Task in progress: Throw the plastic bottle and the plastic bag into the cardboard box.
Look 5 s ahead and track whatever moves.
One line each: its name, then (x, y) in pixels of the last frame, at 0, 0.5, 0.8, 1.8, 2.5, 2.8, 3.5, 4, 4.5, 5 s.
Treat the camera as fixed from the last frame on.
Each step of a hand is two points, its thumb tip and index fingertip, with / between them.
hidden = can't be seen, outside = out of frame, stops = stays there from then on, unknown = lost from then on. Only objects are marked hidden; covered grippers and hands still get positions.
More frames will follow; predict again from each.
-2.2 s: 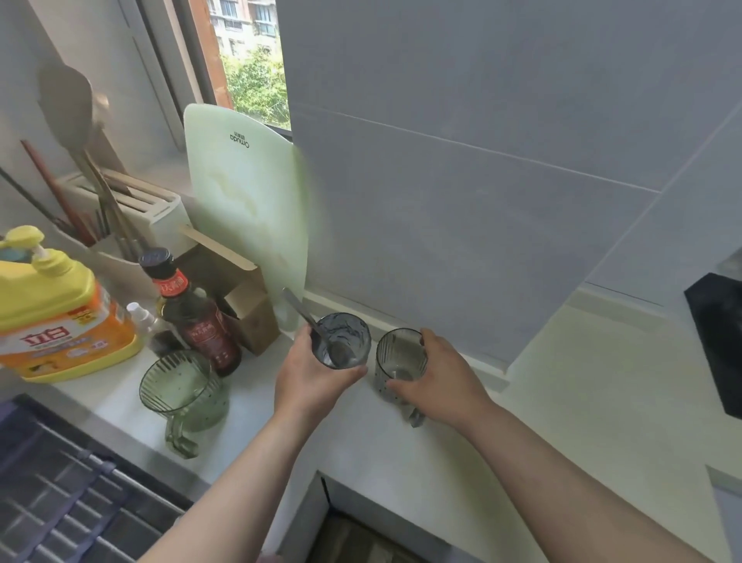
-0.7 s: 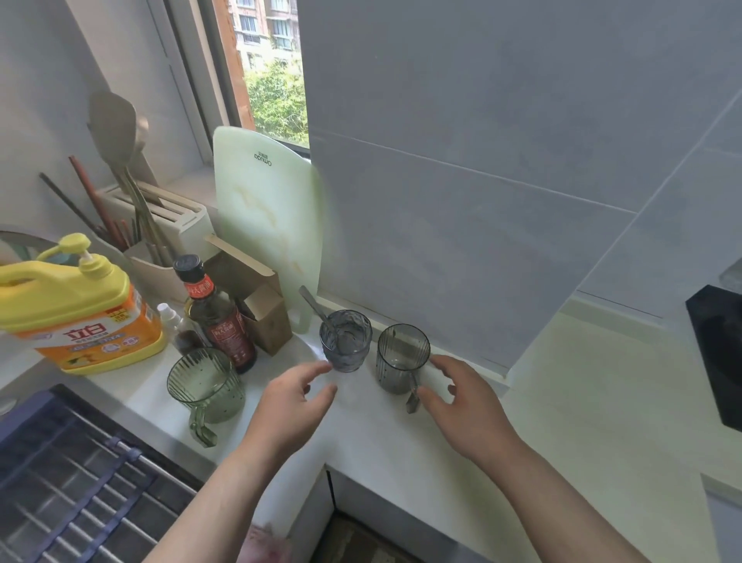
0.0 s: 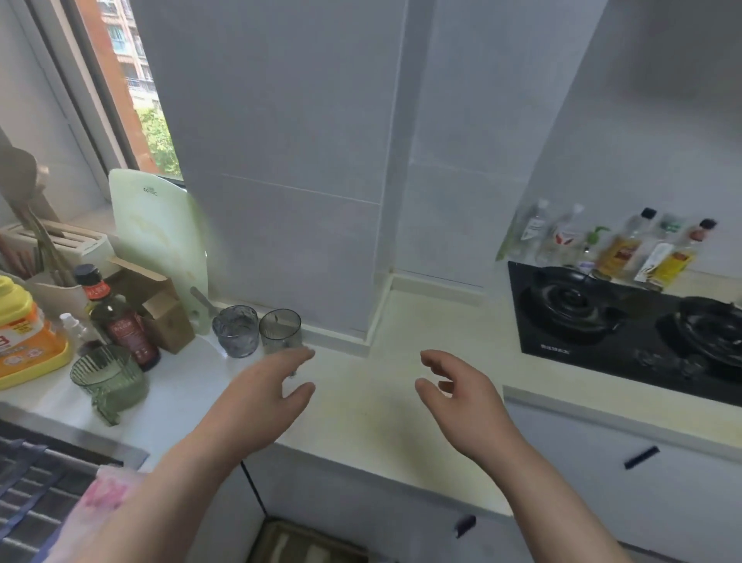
left hand: (310, 380)/(315, 343) (639, 486)/(634, 426) outside outside outside outside outside outside outside outside
right hand: (419, 379)/(417, 351) outside outside outside outside outside outside outside outside outside

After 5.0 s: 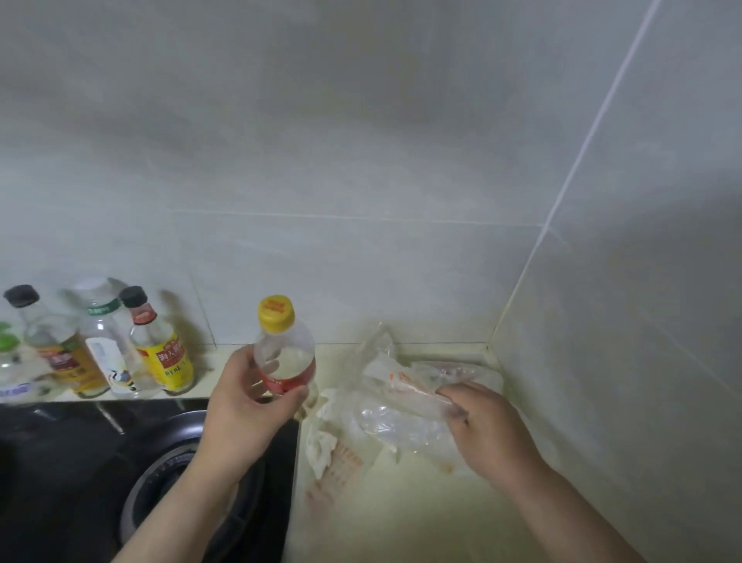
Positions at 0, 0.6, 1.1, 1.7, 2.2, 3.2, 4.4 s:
plastic bottle with red label and yellow cap: (285, 363) (43, 527) hidden hidden hidden hidden outside
clear plastic bag: (403, 412) (290, 493) outside hidden hidden hidden outside
left hand: (303, 393)/(281, 355) outside unknown
right hand: (450, 409)/(431, 397) (338, 477)/(321, 494) outside unknown

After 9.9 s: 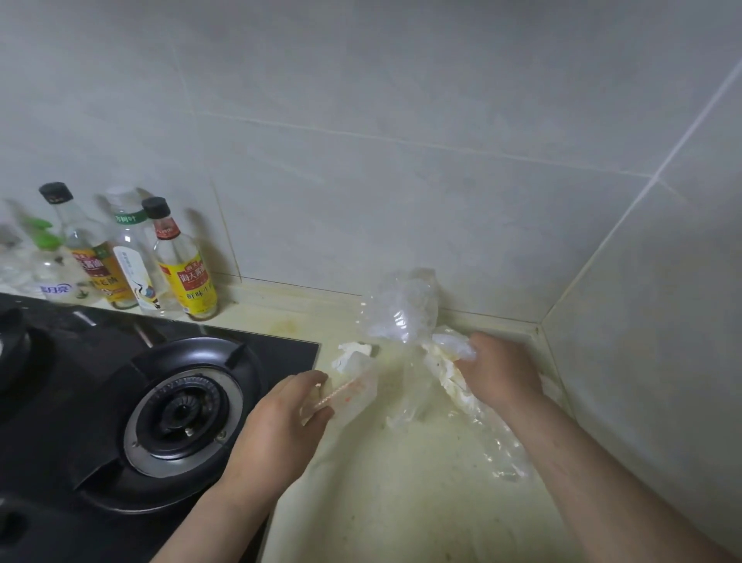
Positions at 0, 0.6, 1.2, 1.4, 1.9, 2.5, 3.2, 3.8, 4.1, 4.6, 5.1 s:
clear wrapper with orange print: (345, 392) (237, 416) outside hidden hidden hidden hidden hidden hidden hidden outside
crumpled stained plastic bag: (446, 366) (397, 426) (156, 521) outside hidden hidden hidden hidden hidden hidden outside
left hand: (327, 406)/(327, 374) (196, 438)/(197, 381) outside unknown
right hand: (473, 358)/(477, 366) (385, 407)/(414, 421) (106, 521)/(165, 532) outside unknown

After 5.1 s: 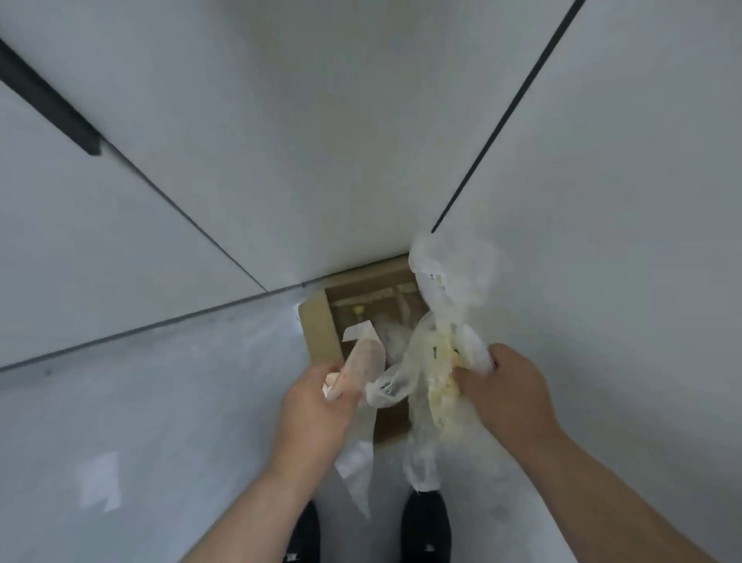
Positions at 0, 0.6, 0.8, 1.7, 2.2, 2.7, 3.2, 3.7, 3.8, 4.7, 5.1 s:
clear wrapper with orange print: (359, 371) (368, 332) (371, 340) (363, 384) hidden hidden hidden hidden hidden hidden hidden
crumpled stained plastic bag: (441, 358) (407, 330) (407, 337) (408, 356) stops
left hand: (356, 386)/(358, 377) (368, 341)/(366, 337) (373, 346)/(372, 341) (361, 352)/(361, 315) unknown
right hand: (463, 368)/(475, 377) (414, 334)/(421, 332) (412, 352)/(425, 341) (451, 355)/(456, 320) unknown

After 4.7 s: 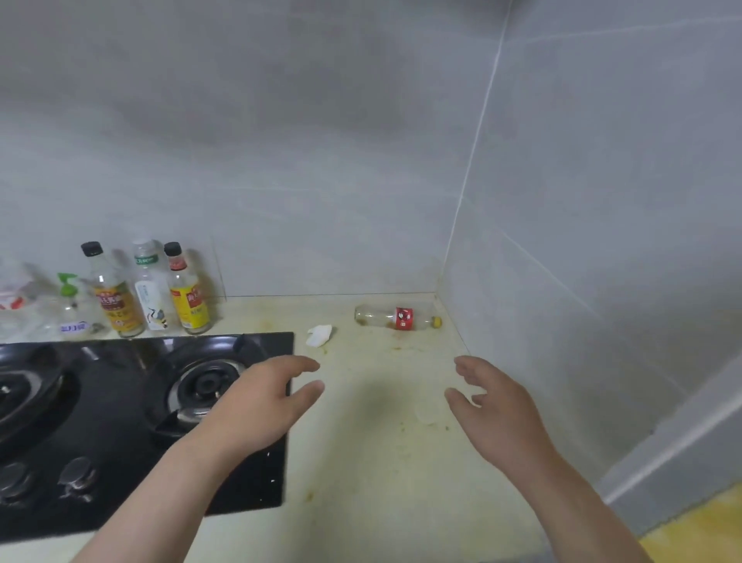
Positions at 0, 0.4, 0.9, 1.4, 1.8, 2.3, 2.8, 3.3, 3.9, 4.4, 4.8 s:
white tissue scrap: (319, 335) (319, 335) (322, 335) (326, 334) (308, 328) (245, 420) outside hidden hidden hidden hidden
plastic bottle with red label and yellow cap: (398, 318) (398, 318) (398, 318) (391, 315) (383, 312) (341, 356) outside hidden hidden hidden hidden
left hand: (319, 380)/(320, 362) (331, 339)/(325, 333) (327, 322)/(328, 318) (323, 322)/(319, 321) (313, 317)/(309, 318) (247, 394)/(245, 383) outside unknown
right hand: (448, 390)/(450, 357) (420, 340)/(420, 319) (383, 320)/(384, 306) (394, 319)/(389, 305) (382, 319)/(379, 298) (340, 374)/(333, 332) outside unknown

